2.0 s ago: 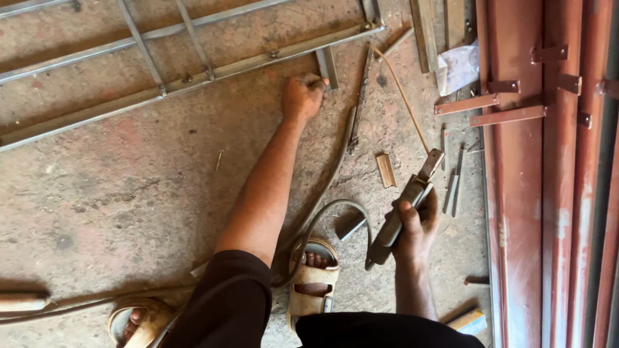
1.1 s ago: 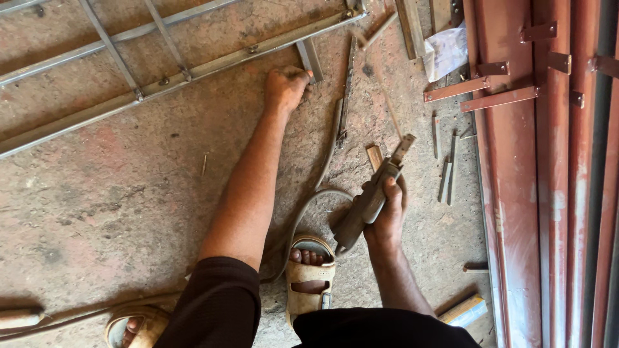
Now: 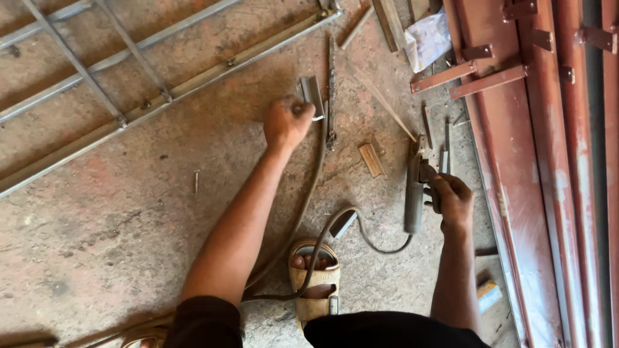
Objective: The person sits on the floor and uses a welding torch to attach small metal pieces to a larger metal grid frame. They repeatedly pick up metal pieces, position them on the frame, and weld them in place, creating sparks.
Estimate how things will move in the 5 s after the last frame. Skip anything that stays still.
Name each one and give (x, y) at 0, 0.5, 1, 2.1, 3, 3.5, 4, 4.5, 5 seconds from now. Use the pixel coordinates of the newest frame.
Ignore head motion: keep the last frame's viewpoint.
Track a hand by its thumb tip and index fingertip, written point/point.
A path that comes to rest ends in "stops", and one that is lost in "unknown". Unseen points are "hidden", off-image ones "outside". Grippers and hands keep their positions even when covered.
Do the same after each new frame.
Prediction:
welding electrode holder with rod: (418, 186) (419, 189) (421, 181) (418, 184) (419, 185) (418, 186) (422, 191) (403, 182) (367, 188)
short steel angle piece: (311, 98) (256, 97) (256, 97) (256, 97) (256, 97) (249, 100) (297, 81) (291, 64) (292, 65)
metal grounding rod with cable: (332, 92) (332, 92) (295, 82) (121, 130) (141, 122) stops
left hand: (309, 107)/(307, 113) (322, 124)/(299, 105) (305, 112)/(287, 101) (179, 145)/(132, 146) (255, 90)/(253, 77) (249, 117)/(236, 109) (296, 93)/(295, 91) (293, 76)/(292, 79) (293, 75)/(292, 80)
right hand: (436, 176)/(434, 176) (428, 177)/(433, 180) (427, 172)/(437, 174) (425, 172)/(432, 173) (429, 172)/(429, 176) (430, 183)/(429, 183) (450, 187)/(424, 166) (415, 191)/(416, 155) (358, 198)/(393, 160)

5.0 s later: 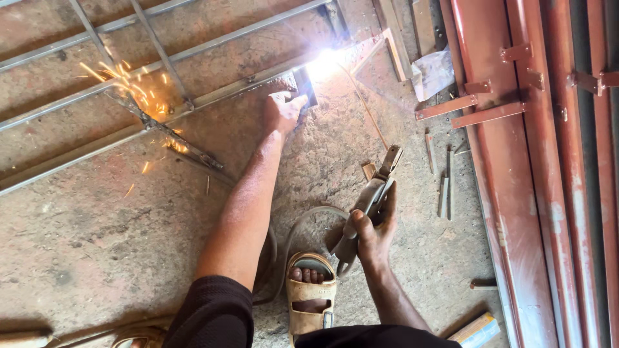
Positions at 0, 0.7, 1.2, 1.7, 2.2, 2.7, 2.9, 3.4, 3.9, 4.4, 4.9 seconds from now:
welding electrode holder with rod: (368, 205) (368, 209) (359, 209) (359, 208) (356, 206) (355, 204) (354, 204) (357, 207) (358, 203) (366, 216) (356, 213)
left hand: (305, 96)/(304, 101) (308, 97)/(307, 99) (307, 97)/(306, 98) (306, 98)/(305, 98) (306, 98)/(305, 98) (304, 97)/(304, 100) (305, 96)/(304, 100) (307, 96)/(307, 101) (306, 96)/(305, 99) (306, 97)/(304, 99) (276, 195)/(269, 176)
right hand: (358, 214)/(394, 181) (333, 239)/(384, 199) (321, 245)/(380, 203) (322, 244)/(381, 202) (319, 240)/(379, 199) (316, 239)/(375, 196) (316, 238)/(374, 195) (320, 236)/(370, 195) (323, 238)/(378, 196) (331, 249)/(389, 204) (328, 236)/(378, 193)

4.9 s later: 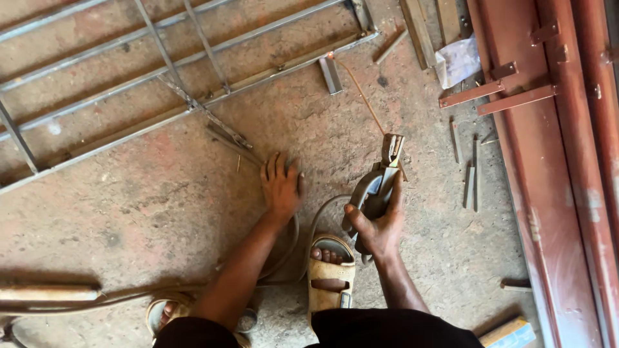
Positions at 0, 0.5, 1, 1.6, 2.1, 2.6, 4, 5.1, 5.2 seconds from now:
welding electrode holder with rod: (377, 189) (374, 181) (372, 183) (372, 184) (372, 184) (370, 184) (365, 185) (358, 181) (358, 182)
left hand: (302, 177)/(296, 158) (303, 178)/(298, 159) (304, 177)/(298, 158) (303, 178)/(298, 159) (304, 178)/(300, 157) (303, 177)/(299, 157) (309, 199)/(298, 169) stops
right hand: (349, 208)/(399, 172) (344, 203)/(388, 167) (350, 201)/(394, 169) (361, 199)/(392, 170) (362, 198)/(392, 168) (360, 199)/(390, 168) (330, 210)/(385, 174) (324, 205)/(379, 170) (324, 206)/(379, 170)

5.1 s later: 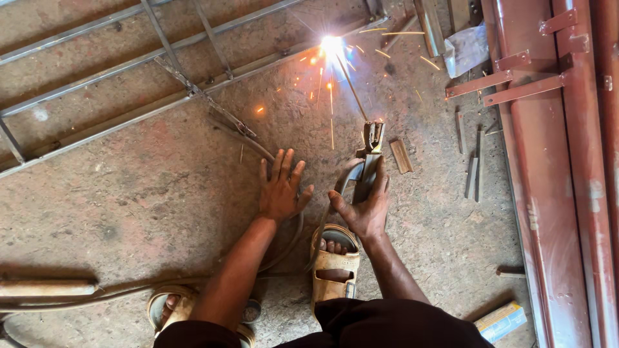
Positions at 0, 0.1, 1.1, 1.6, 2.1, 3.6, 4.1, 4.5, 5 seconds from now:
welding electrode holder with rod: (365, 172) (365, 172) (364, 169) (361, 169) (372, 170) (373, 163) stops
right hand: (330, 196)/(386, 160) (330, 197)/(386, 160) (330, 191)/(385, 158) (328, 193)/(365, 158) (341, 191)/(396, 160) (372, 177)/(384, 150) (373, 175)/(379, 146) (372, 173)/(380, 145) (374, 175)/(385, 147)

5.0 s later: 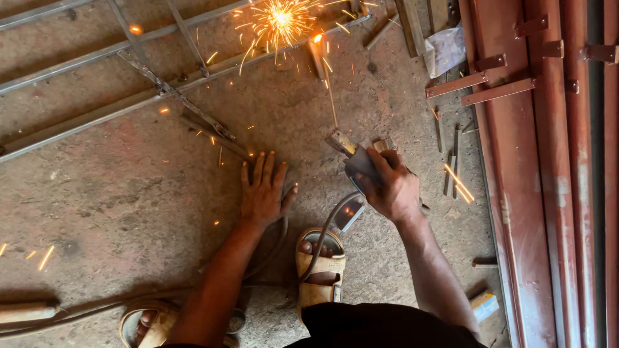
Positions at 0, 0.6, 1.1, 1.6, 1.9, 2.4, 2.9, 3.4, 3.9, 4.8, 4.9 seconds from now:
welding electrode holder with rod: (359, 162) (356, 160) (356, 159) (358, 157) (358, 158) (358, 156) (352, 161) (351, 159) (351, 158) (406, 166) (410, 169)
left hand: (295, 189)/(283, 162) (295, 189)/(283, 163) (295, 188)/(283, 163) (296, 188)/(282, 161) (294, 189)/(283, 162) (295, 189)/(283, 162) (296, 190)/(283, 162) (295, 189)/(284, 164) (296, 190)/(283, 164) (321, 198)/(315, 173) (325, 202)/(320, 179)
right hand: (359, 177)/(370, 148) (359, 175)/(365, 148) (360, 173)/(367, 146) (360, 172)/(370, 146) (358, 172)/(368, 145) (360, 171)/(370, 145) (353, 175)/(361, 149) (353, 174)/(359, 146) (355, 174)/(360, 147) (402, 181)/(420, 161) (405, 184)/(424, 169)

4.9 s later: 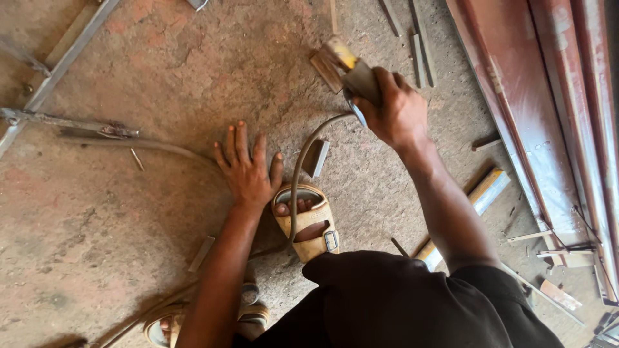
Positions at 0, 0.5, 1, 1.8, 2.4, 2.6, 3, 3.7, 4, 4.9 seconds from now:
welding electrode holder with rod: (359, 77) (395, 123) (380, 116) (361, 136) (370, 132) (368, 126) (366, 135) (371, 120) (372, 124) (419, 140)
short narrow steel angle piece: (202, 253) (202, 253) (202, 253) (202, 253) (202, 253) (202, 253) (202, 253) (206, 245) (199, 245) (220, 156)
left hand: (279, 155)/(261, 133) (287, 152)/(274, 133) (285, 156)/(271, 136) (288, 164)/(276, 140) (248, 137)/(228, 110) (180, 102)/(147, 71) (35, 196)/(25, 186) (211, 239)/(210, 242) (212, 250)/(208, 239) (215, 170)/(208, 157)
right hand: (359, 99)/(375, 70) (389, 140)/(410, 118) (376, 137)/(396, 117) (349, 144)/(376, 114) (358, 138)/(386, 109) (357, 136)/(383, 106) (346, 137)/(381, 109) (359, 126)/(390, 101) (360, 128)/(388, 102) (410, 151)/(443, 134)

